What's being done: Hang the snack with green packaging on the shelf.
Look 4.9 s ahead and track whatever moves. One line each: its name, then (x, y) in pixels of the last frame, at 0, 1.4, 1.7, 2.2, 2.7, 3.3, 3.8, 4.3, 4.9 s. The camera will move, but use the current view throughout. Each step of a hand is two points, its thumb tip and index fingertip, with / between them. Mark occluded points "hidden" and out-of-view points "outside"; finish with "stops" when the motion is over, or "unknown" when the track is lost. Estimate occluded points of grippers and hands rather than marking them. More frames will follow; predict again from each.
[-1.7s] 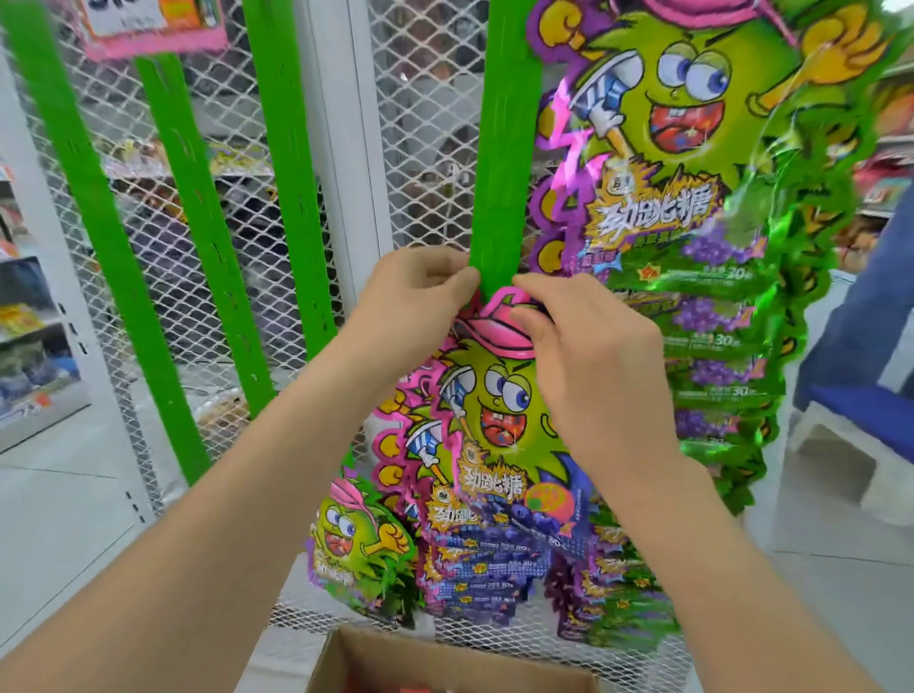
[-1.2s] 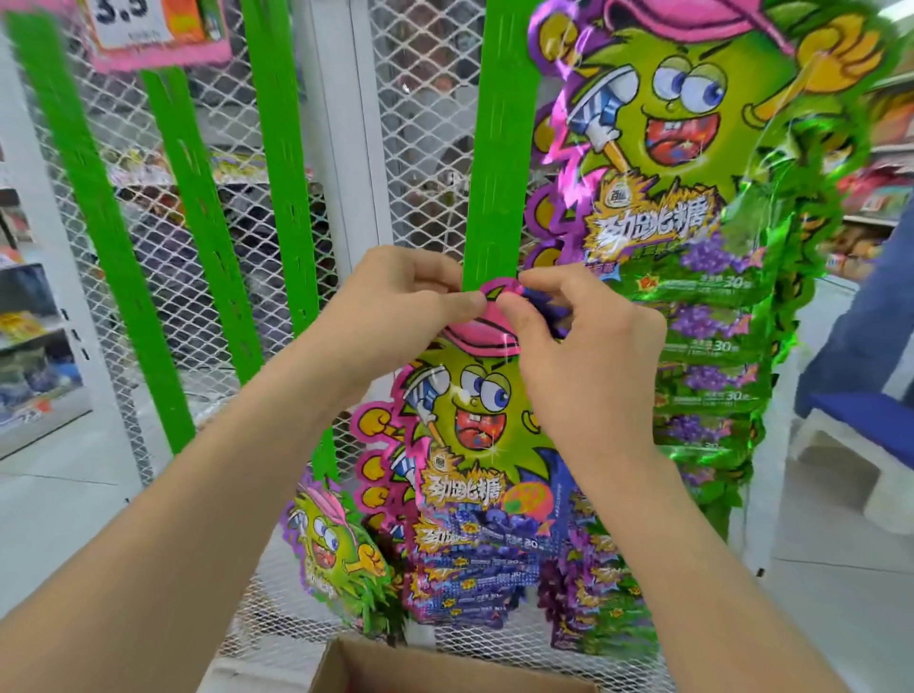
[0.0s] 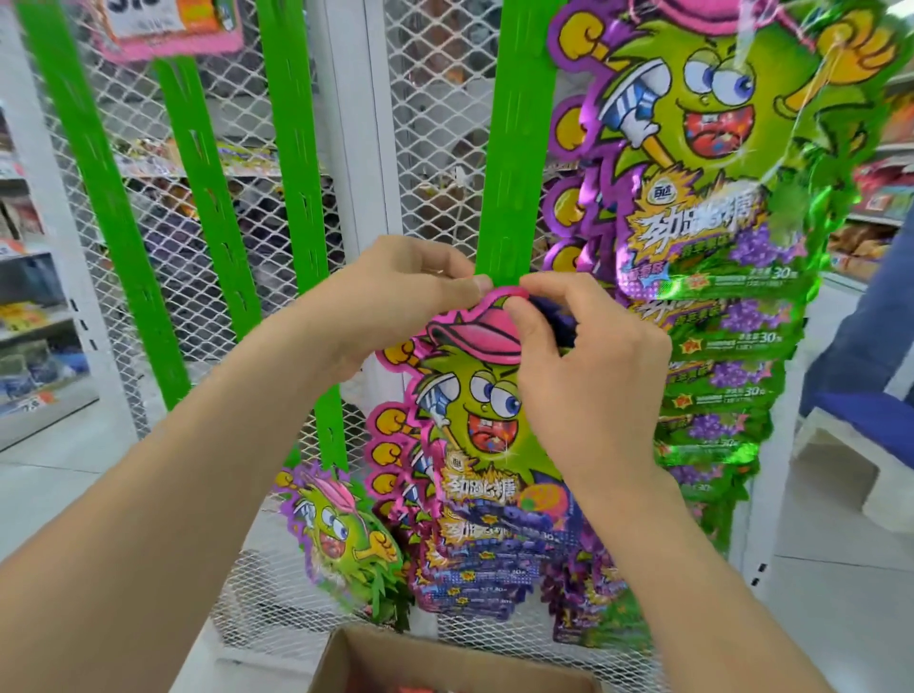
blue and pink monster candy packet: (493, 426) (495, 407) (502, 410) stops
blue and pink monster candy packet: hidden hidden outside outside outside outside outside (489, 490) (514, 361)
left hand: (496, 283)/(475, 307) (493, 355)/(463, 311) (491, 373)/(469, 311) outside outside outside (424, 684)/(435, 645) (369, 399)/(398, 350) (482, 205)/(469, 241)
right hand: (519, 298)/(527, 284) (553, 448)/(543, 412) (572, 455)/(560, 436) outside outside outside (495, 603)/(518, 627) (496, 383)/(507, 369) (545, 231)/(555, 185)

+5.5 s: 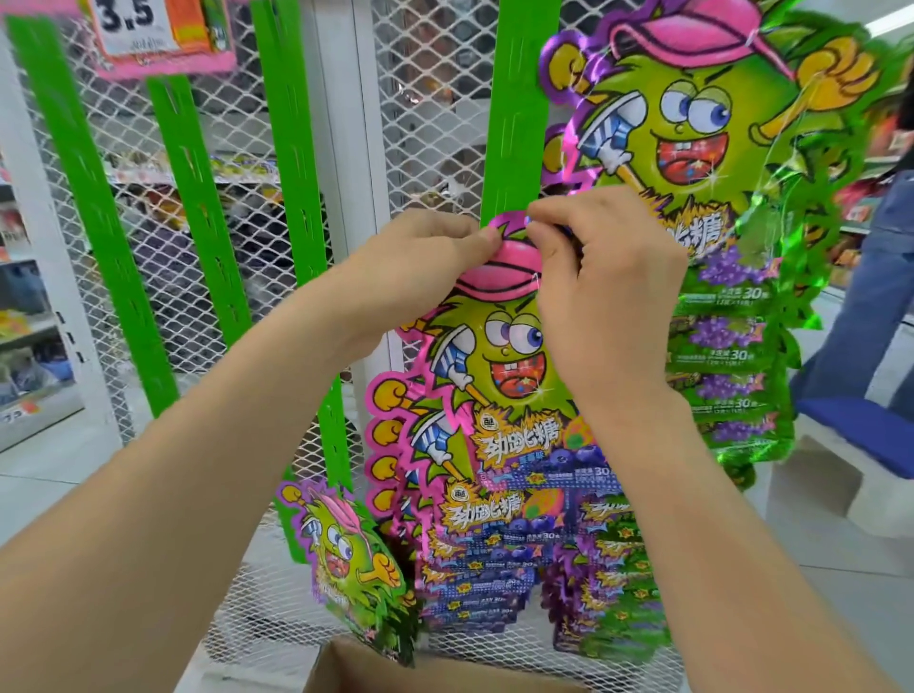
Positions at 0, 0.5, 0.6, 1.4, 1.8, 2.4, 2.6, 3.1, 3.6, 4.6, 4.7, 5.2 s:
blue and pink monster candy packet: (517, 364) (492, 400) (490, 396) (492, 384) stops
green monster candy packet: hidden hidden hidden outside outside outside outside outside (387, 588) (333, 569) (328, 573) (338, 596)
left hand: (500, 232)/(510, 275) (480, 268)/(486, 296) (477, 278)/(479, 284) outside outside outside outside (444, 671)/(426, 691) (324, 477)/(310, 447) (288, 456)/(314, 493) (294, 460)/(311, 492) (293, 503)/(309, 501)
right hand: (545, 224)/(544, 214) (532, 285)/(529, 271) (537, 296)/(533, 288) outside outside outside outside outside/(492, 652) (388, 543)/(398, 513) (326, 470)/(326, 456) (324, 471)/(324, 459) (328, 507)/(329, 495)

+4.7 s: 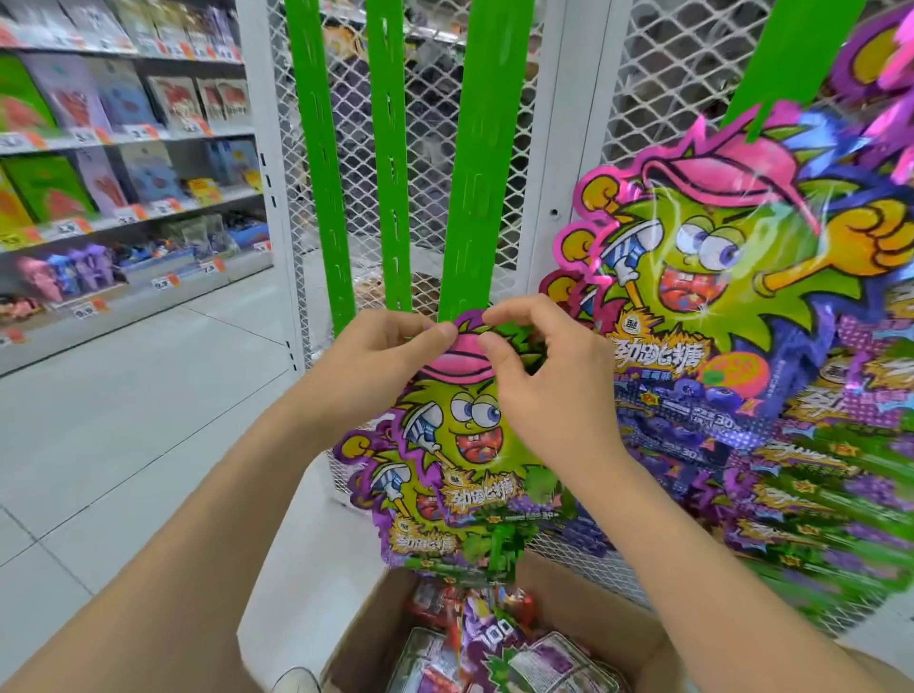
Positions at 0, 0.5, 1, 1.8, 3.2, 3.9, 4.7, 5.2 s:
green monster candy packet: (476, 432) (475, 457) (473, 451) (488, 419) stops
green monster candy packet: (554, 669) (554, 669) (554, 669) (554, 669) (553, 653) (536, 543) (479, 457) (485, 405)
left hand: (465, 314)/(469, 355) (448, 363)/(461, 365) (461, 328)/(465, 369) (447, 380)/(446, 324) (562, 552)/(551, 529) (512, 368)/(507, 350) (442, 289)/(459, 300) (474, 270)/(478, 312)
right hand: (487, 336)/(490, 323) (480, 374)/(484, 363) (484, 352)/(501, 335) (514, 421)/(506, 405) (590, 599)/(624, 605) (555, 471)/(551, 471) (486, 374)/(487, 335) (497, 284)/(504, 267)

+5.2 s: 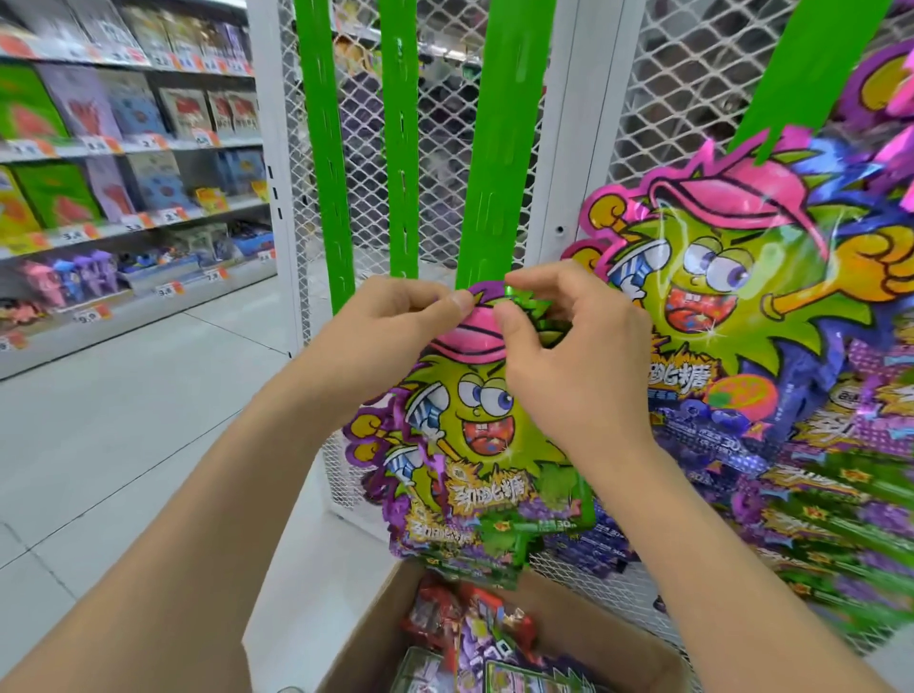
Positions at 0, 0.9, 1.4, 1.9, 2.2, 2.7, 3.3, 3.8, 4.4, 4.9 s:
green monster candy packet: (488, 421) (475, 391) stops
blue and pink monster candy packet: hidden outside outside outside outside (615, 603) (767, 295) (771, 209) (672, 265) (717, 244)
left hand: (480, 287)/(483, 328) (501, 588)/(513, 578) unknown
right hand: (503, 301)/(510, 284) (565, 656)/(573, 647) outside outside (648, 663)/(667, 662) (645, 504)/(626, 490) (895, 105)/(858, 91) outside (836, 88)/(855, 63) outside

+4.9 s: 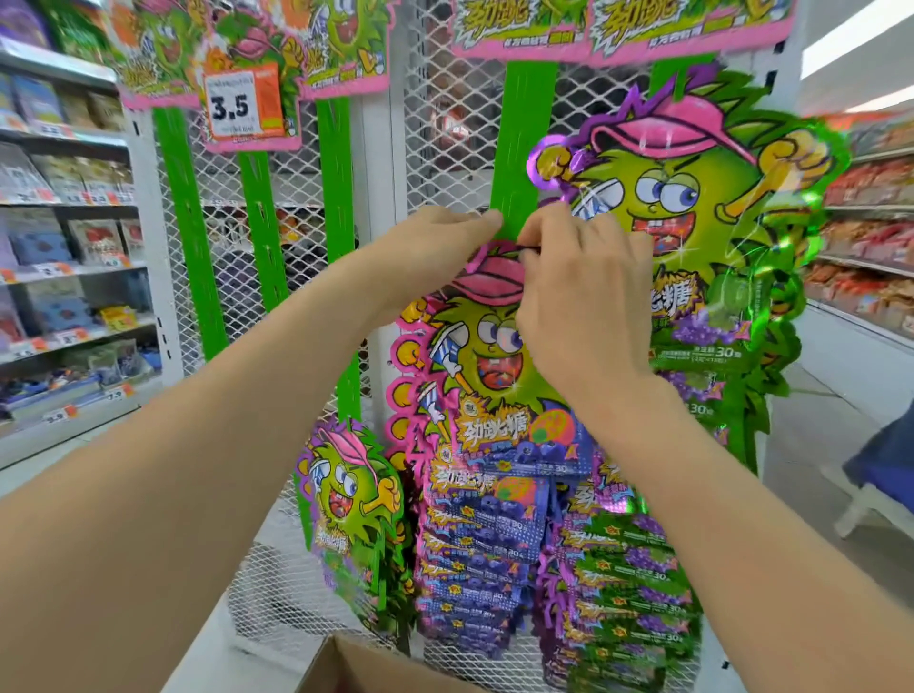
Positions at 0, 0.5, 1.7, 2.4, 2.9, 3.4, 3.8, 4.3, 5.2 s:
blue and pink monster candy packet: (503, 364) (520, 353) (484, 369) stops
blue and pink monster candy packet: outside outside outside outside outside (432, 663) (432, 612) (502, 367) (524, 300)
left hand: (511, 211)/(500, 248) (501, 208)/(505, 257) outside outside outside (380, 635)/(370, 656) (419, 501)/(413, 478) (480, 246)/(487, 222) (533, 170)/(523, 194)
right hand: (541, 262)/(537, 240) (547, 219)/(553, 205) outside outside (504, 689)/(513, 643) (477, 598)/(493, 623) (406, 500)/(473, 523) (539, 240)/(548, 259) (526, 142)/(540, 148)

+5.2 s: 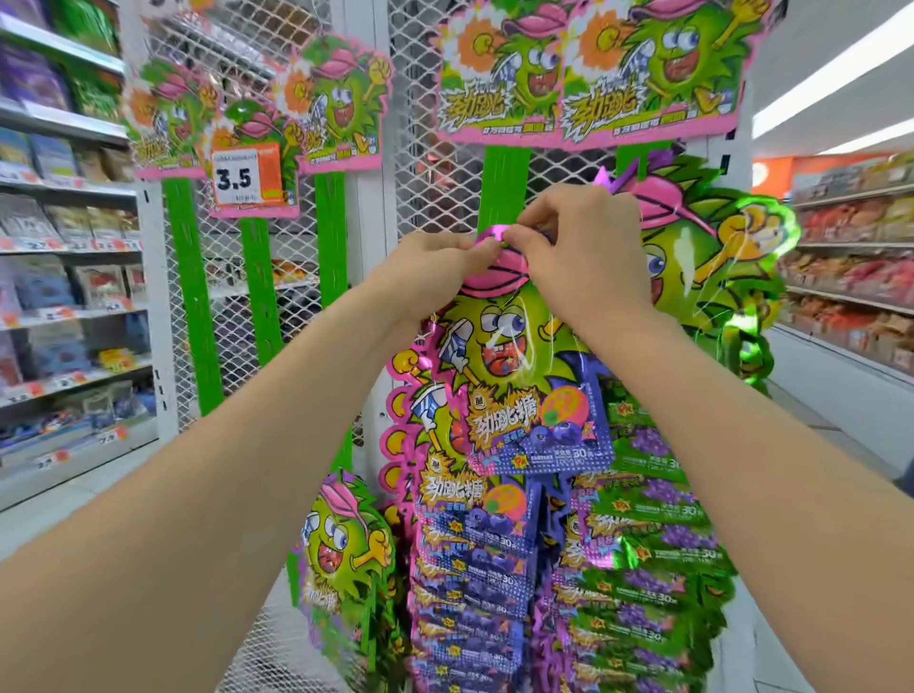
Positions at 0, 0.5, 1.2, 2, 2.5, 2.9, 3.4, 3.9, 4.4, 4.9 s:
blue and pink monster candy packet: (511, 354) (493, 387) (516, 374) (497, 372) (477, 378) stops
left hand: (513, 242)/(506, 259) (490, 275)/(485, 292) (479, 219)/(464, 246) (493, 243)/(479, 267) (462, 320)/(469, 267) outside outside outside outside (402, 659)/(384, 614)
right hand: (506, 216)/(520, 219) (493, 255)/(523, 248) (503, 237)/(516, 255) (497, 230)/(540, 273) (525, 331)/(521, 307) outside outside outside outside (406, 619)/(412, 652)

